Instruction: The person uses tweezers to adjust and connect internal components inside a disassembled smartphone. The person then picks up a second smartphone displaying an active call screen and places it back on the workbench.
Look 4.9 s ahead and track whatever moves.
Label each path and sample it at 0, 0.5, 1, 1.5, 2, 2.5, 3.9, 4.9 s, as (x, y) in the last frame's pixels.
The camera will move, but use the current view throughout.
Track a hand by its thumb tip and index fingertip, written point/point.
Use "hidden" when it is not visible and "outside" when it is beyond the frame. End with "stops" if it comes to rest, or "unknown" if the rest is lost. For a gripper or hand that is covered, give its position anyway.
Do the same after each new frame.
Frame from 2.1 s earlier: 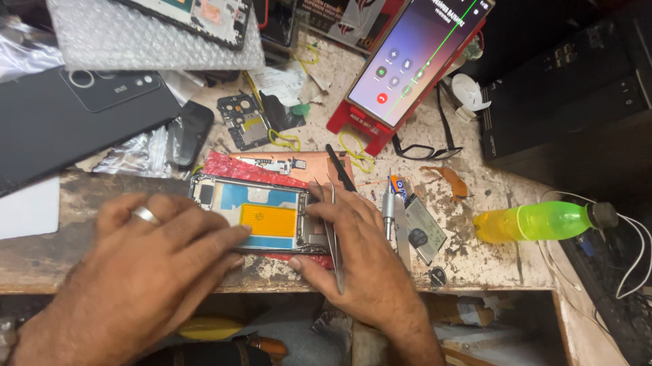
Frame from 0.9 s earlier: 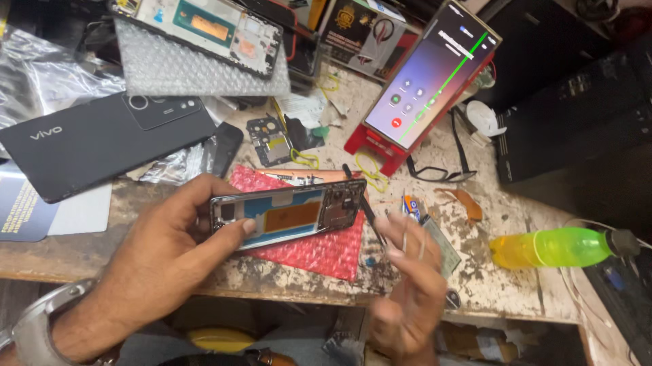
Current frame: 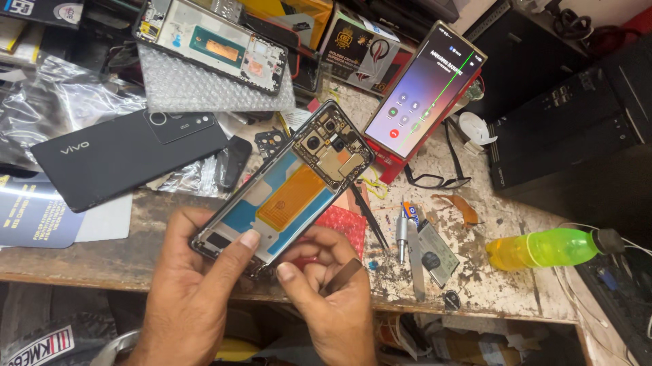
disassembled smartphone with orange and blue interior: (285, 193) (296, 208) (257, 253) (255, 262) (249, 261) (244, 266) (245, 279) (275, 263)
silver metal tweezers: (341, 278) (351, 283) (341, 293) (339, 287) hidden hidden hidden hidden
left hand: (246, 240)/(230, 225) (260, 265)/(250, 250) (219, 228)/(293, 229) (221, 254)/(273, 221) (215, 252)/(264, 224) (211, 257)/(247, 224) (237, 243)/(292, 245) (261, 259)/(282, 271)
right hand: (284, 269)/(299, 232) (294, 275)/(313, 235) (288, 305)/(297, 263) (284, 288)/(296, 269) (277, 280)/(284, 257) (270, 286)/(268, 245) (309, 293)/(280, 250) (322, 301)/(287, 267)

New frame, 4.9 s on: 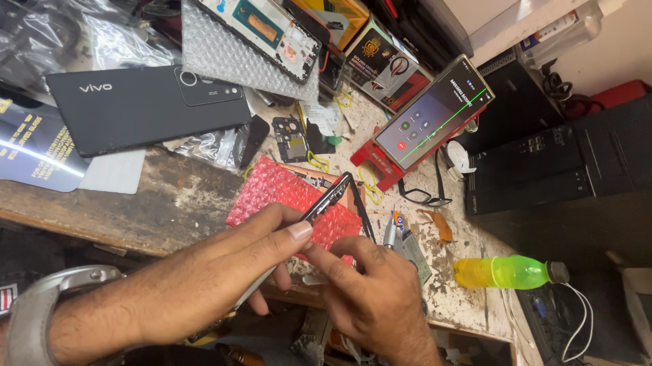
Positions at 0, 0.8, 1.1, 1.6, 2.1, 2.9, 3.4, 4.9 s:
disassembled smartphone with orange and blue interior: (295, 239) (308, 227) (289, 249) (286, 247) (283, 252) (283, 252) (268, 243) (283, 217)
silver metal tweezers: hidden (294, 278) (287, 285) (283, 295) (273, 310) (268, 327) (264, 329) hidden
left hand: (293, 231)/(296, 248) (298, 234)/(294, 263) (295, 223)/(299, 260) (294, 220)/(293, 261) (302, 226)/(297, 263) (300, 223)/(296, 257) (278, 205)/(302, 238) (250, 234)/(267, 222)
right hand: (328, 283)/(309, 244) (312, 285)/(293, 250) (300, 290)/(286, 259) (298, 297)/(278, 271) (291, 305)/(267, 284) (272, 324)/(246, 309) (285, 325)/(259, 296) (357, 238)/(352, 219)

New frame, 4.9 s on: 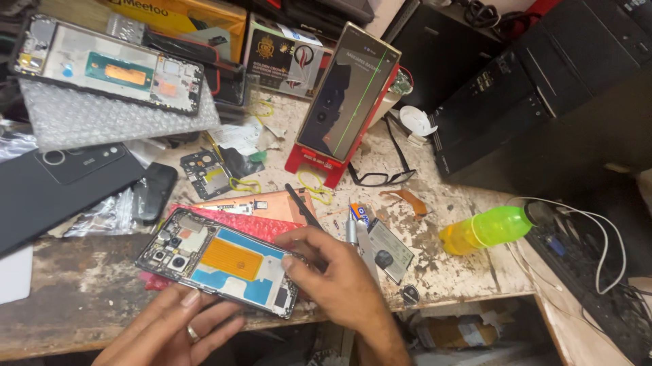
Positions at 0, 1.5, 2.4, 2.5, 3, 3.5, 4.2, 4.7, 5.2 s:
smartphone with call screen and green line: (348, 94) (346, 92) (321, 103) (276, 114) (216, 111) (221, 126) (223, 138) (251, 131) (246, 132)
left hand: (186, 295)/(211, 270) (179, 252)/(212, 249) (182, 99)/(232, 102) (180, 91)/(244, 99) (128, 56)/(217, 67) (135, 79)/(222, 97) (155, 96)/(219, 119) (180, 88)/(237, 94) (154, 102)/(223, 110)
right hand: (285, 262)/(279, 242) (291, 125)/(384, 74) (275, 137)/(387, 90) (228, 155)/(336, 94) (179, 172)/(226, 70) (246, 123)/(272, 74) (276, 125)/(254, 104) (317, 125)/(297, 106) (309, 134)/(282, 130)

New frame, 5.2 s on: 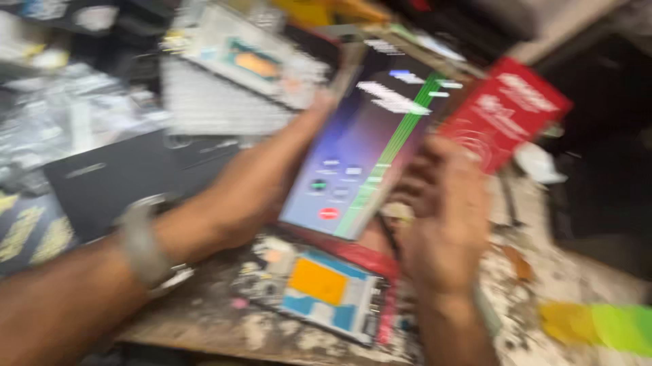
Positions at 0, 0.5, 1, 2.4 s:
smartphone with call screen and green line: (369, 137) (367, 144) (373, 163) (484, 136)
left hand: (325, 99)/(376, 116) (318, 102)/(369, 127) (330, 121)/(370, 153) (325, 95)/(372, 142)
right hand: (470, 164)/(432, 150) (449, 155)/(410, 143) (491, 148)/(442, 128) (584, 106)/(563, 97)

